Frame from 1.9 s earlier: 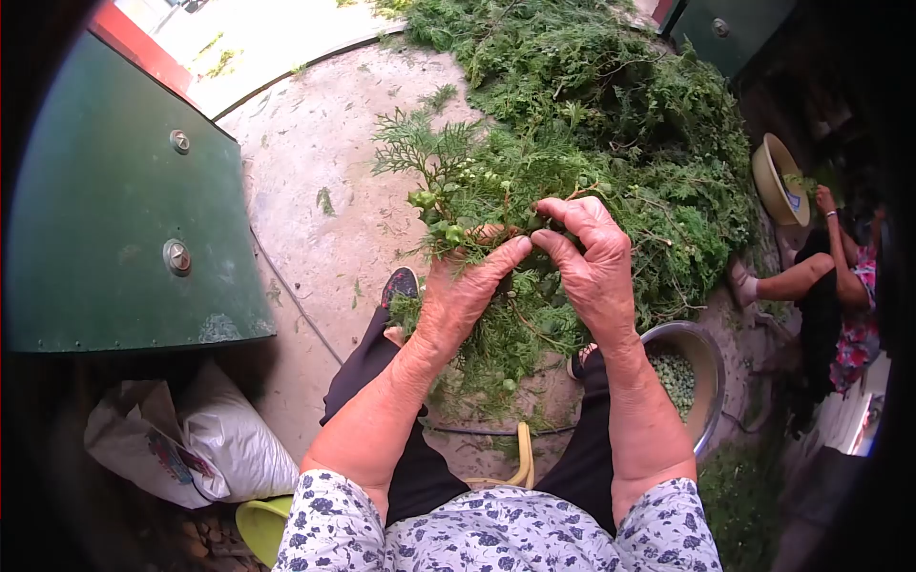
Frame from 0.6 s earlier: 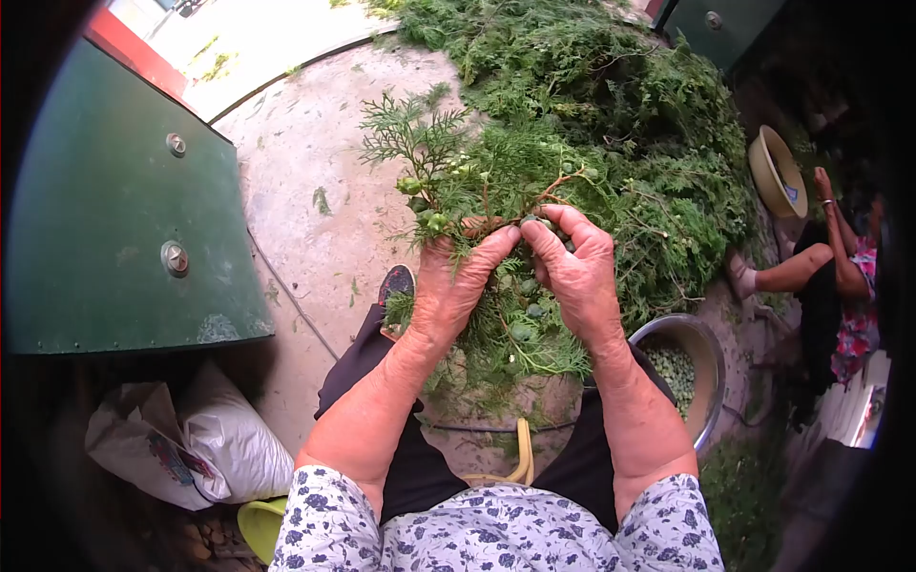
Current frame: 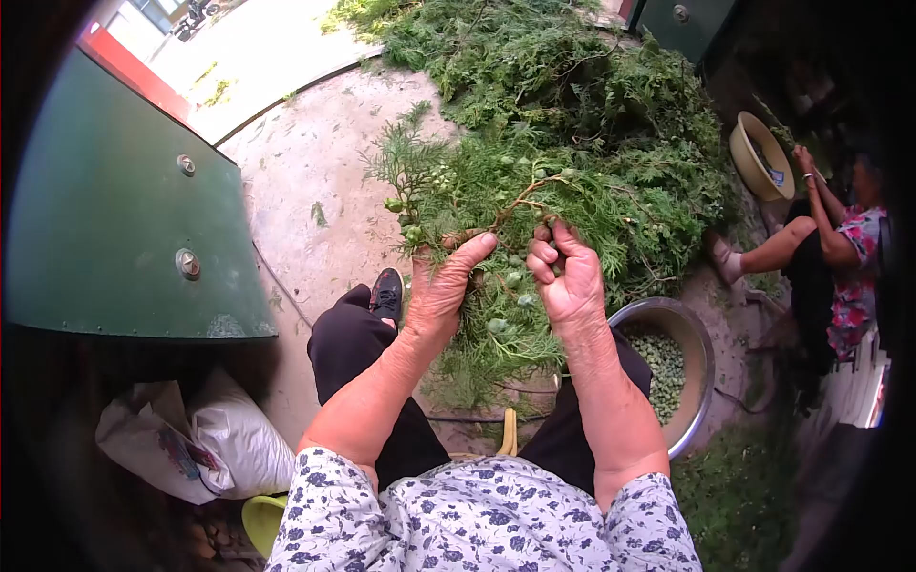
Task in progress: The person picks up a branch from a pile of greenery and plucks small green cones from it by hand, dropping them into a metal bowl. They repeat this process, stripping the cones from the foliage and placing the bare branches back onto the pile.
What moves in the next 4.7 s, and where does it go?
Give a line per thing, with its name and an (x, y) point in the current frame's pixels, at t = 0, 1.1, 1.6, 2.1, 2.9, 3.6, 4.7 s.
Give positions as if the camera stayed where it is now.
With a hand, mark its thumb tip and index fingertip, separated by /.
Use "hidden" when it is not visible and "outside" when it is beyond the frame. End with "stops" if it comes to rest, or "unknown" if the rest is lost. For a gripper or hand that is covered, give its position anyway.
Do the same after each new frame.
green cypress branch with cones: (494, 207) (475, 327) (477, 328) (487, 333) stops
left hand: (489, 238)/(484, 229) (474, 356)/(465, 345) (475, 365)/(475, 356) (482, 363)/(487, 351) (478, 356)/(484, 354) (478, 357)/(478, 360) (481, 361)/(467, 373)
right hand: (560, 219)/(551, 224) (648, 364)/(650, 352) (478, 369)/(484, 350) (495, 363)/(494, 343) (492, 360)/(490, 351) (487, 351)/(490, 348) (537, 329)/(534, 327)

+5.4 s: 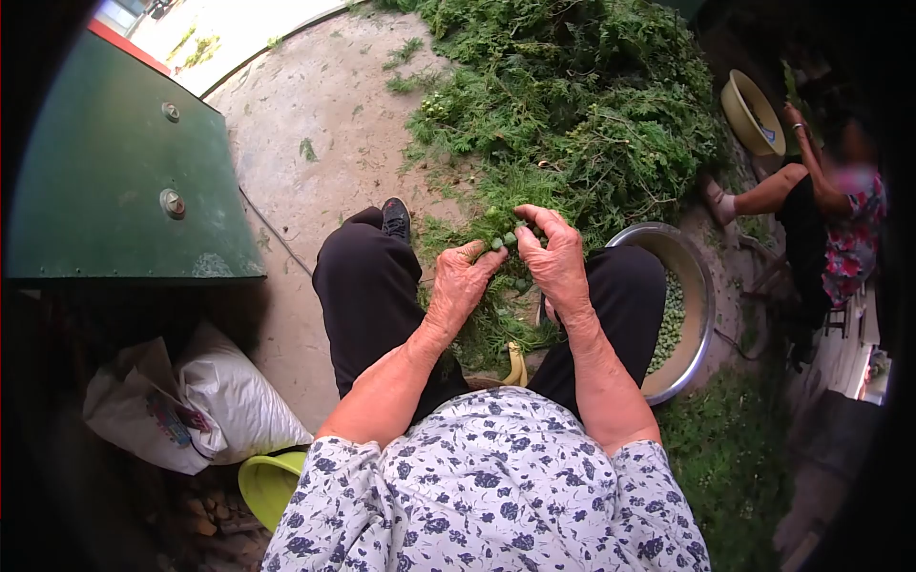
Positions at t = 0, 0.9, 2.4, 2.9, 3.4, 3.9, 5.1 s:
green cypress branch with cones: (508, 222) (510, 220) (514, 231) (523, 222) (525, 223) (529, 245) (523, 237)
left hand: (501, 252)/(501, 256) (500, 250)/(498, 255) (495, 261)/(488, 255) (496, 249)/(498, 254) (497, 251)/(483, 252) (506, 266)/(494, 263) (498, 254)/(485, 264)
right hand: (521, 227)/(522, 216) (512, 233)/(519, 223) (503, 260)/(506, 245) (640, 247)/(641, 240) (695, 306)/(696, 296) (679, 218)/(675, 206) (687, 297)/(691, 282)

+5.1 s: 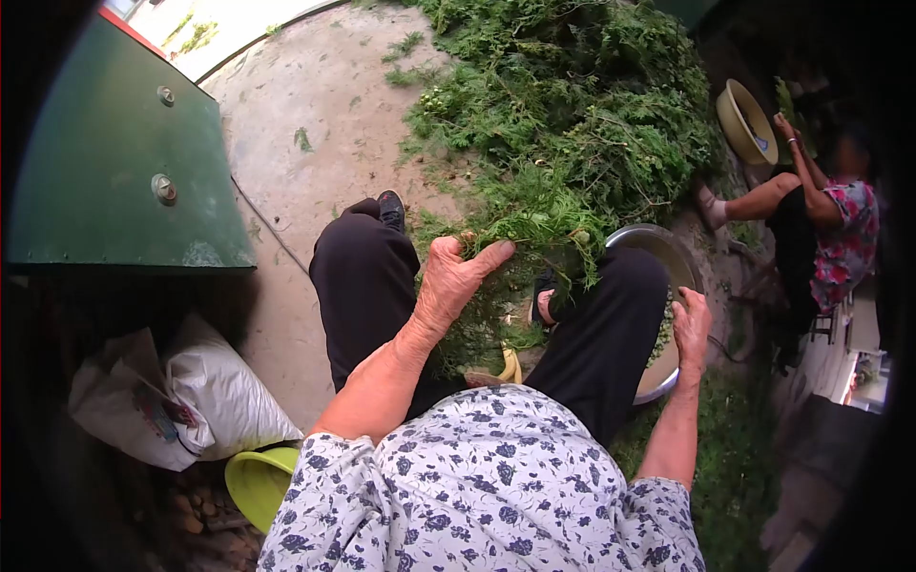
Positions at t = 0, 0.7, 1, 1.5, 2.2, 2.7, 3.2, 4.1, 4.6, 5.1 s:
green cypress branch with cones: (530, 232) (513, 238) (510, 233) (531, 240) (524, 228) (509, 222) (510, 228) (509, 213) (514, 221) (518, 222)
left hand: (505, 247)/(490, 258) (514, 261)/(509, 252) (516, 257)/(514, 247) (503, 268)/(503, 260) (500, 249)/(483, 238) (495, 240)/(496, 235) (502, 246)/(504, 239) (492, 239)/(491, 229) (501, 244)/(500, 239) (502, 246)/(502, 242)
right hand: (681, 296)/(685, 282) (542, 243)/(544, 215) (538, 238)/(534, 213) (590, 202)/(588, 193) (638, 264)/(641, 255) (521, 251)/(530, 240) (512, 258)/(521, 243) (525, 242)/(522, 246) (527, 248)/(526, 246) (527, 254)/(527, 255)

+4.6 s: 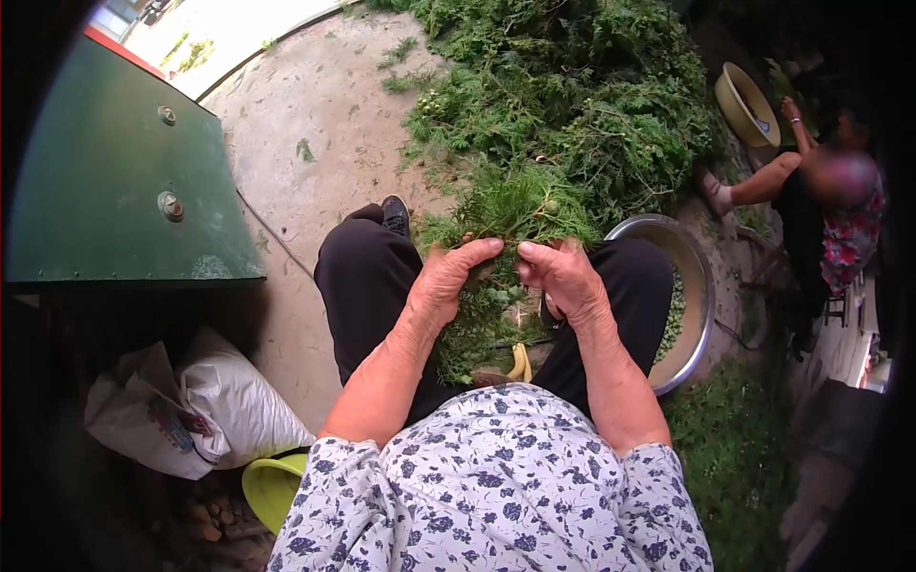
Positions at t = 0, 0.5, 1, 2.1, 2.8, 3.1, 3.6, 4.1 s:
left hand: (496, 241)/(496, 237) (497, 243)/(498, 239) (499, 245)/(500, 241) (506, 257)/(502, 242) (487, 274)/(502, 233) (498, 249)/(505, 233) (503, 252)/(507, 240) (500, 240)/(503, 234)
right hand: (523, 244)/(522, 242) (523, 250)/(524, 251) (522, 252)/(521, 249) (700, 296)/(703, 281) (587, 249)/(583, 231) (533, 236)/(531, 229) (525, 253)/(519, 231) (541, 229)/(539, 226)

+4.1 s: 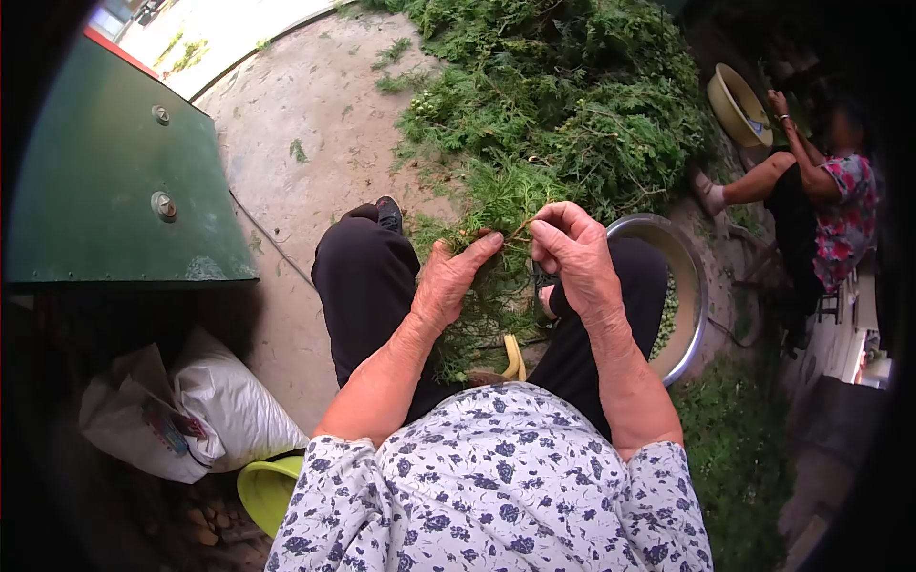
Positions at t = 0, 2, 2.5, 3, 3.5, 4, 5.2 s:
green cypress branch with cones: (504, 214) (499, 217) (524, 234) (518, 236) (511, 231) (504, 225) (503, 218)
left hand: (496, 238)/(498, 233) (482, 253)/(479, 237) (509, 266)/(505, 258) (501, 265)/(496, 259) (503, 261)/(498, 253) (498, 251)/(494, 251) (491, 250)/(482, 233)
right hand: (536, 227)/(535, 224) (690, 241)/(688, 231) (579, 226)/(577, 205) (593, 168)/(572, 181) (540, 230)/(541, 224) (563, 204)/(559, 211) (545, 226)/(546, 211)

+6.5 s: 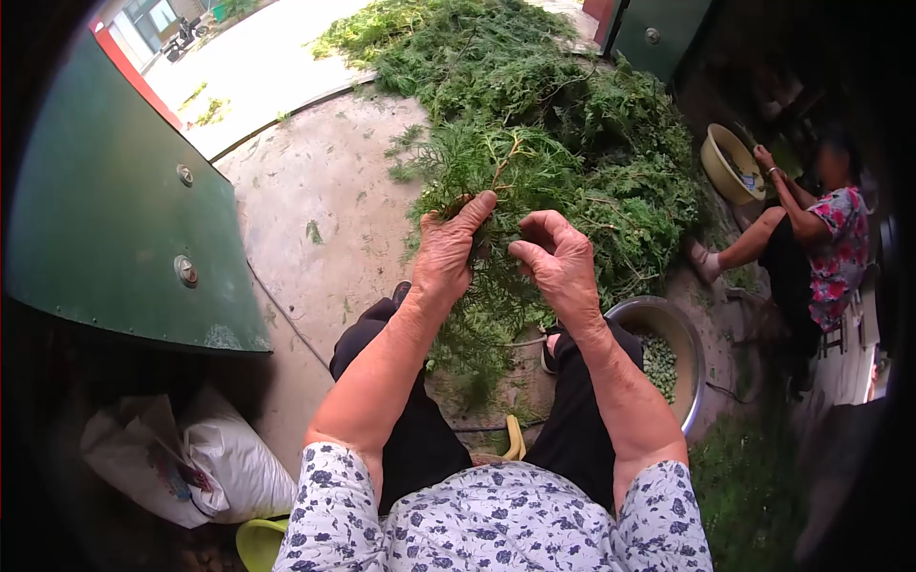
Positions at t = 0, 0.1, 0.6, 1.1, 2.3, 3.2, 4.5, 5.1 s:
green cypress branch with cones: (494, 186) (490, 175) (488, 170) (491, 170) (482, 170) (489, 169) (501, 175) (492, 179)
left hand: (490, 197)/(486, 193) (494, 196)/(487, 188) (494, 203)/(493, 190) (499, 203)/(494, 185) (498, 199)/(491, 188) (503, 196)/(496, 185) (508, 207)/(507, 204) (494, 206)/(494, 207)
right hand: (511, 247)/(523, 228) (515, 228)/(524, 213) (505, 206)/(512, 193) (526, 188)/(520, 187) (531, 187)/(528, 187) (513, 214)/(511, 208) (529, 209)/(529, 206) (540, 202)/(536, 197)

